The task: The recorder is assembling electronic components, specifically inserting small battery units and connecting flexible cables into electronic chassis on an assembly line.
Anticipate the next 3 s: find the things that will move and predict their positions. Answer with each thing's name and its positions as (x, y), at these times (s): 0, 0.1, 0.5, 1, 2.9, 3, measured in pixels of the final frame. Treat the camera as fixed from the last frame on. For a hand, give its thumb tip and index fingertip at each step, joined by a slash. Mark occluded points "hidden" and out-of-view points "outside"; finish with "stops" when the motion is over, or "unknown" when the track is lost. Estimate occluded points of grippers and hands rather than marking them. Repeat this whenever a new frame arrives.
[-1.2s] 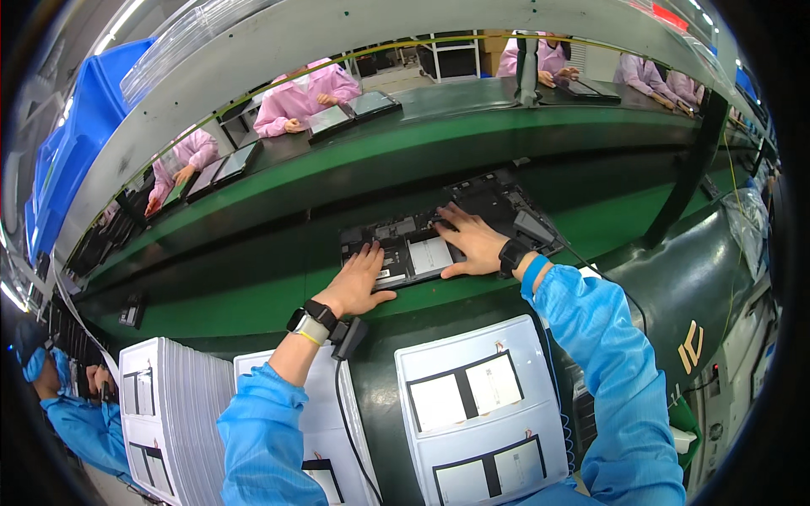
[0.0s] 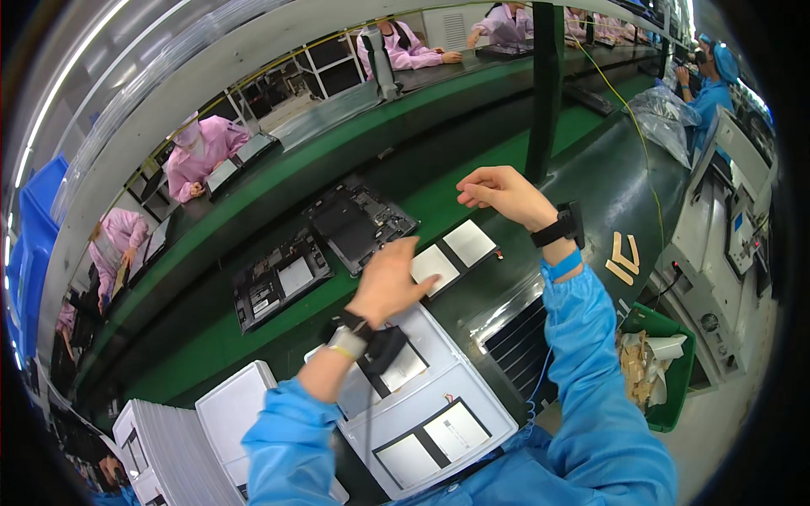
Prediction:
flat two-cell battery with cable: (452, 257) (452, 257) (448, 236) (438, 225) (395, 198) (392, 203)
left hand: (432, 276)/(412, 238) (457, 276)/(431, 227) (441, 258)/(425, 215) (392, 228)/(411, 231) (384, 231)/(382, 224) (383, 231)/(381, 223)
right hand: (467, 189)/(461, 190) (467, 186)/(459, 188) (482, 195)/(468, 190) (461, 189)/(457, 182) (434, 161)/(435, 159) (428, 166)/(430, 165)

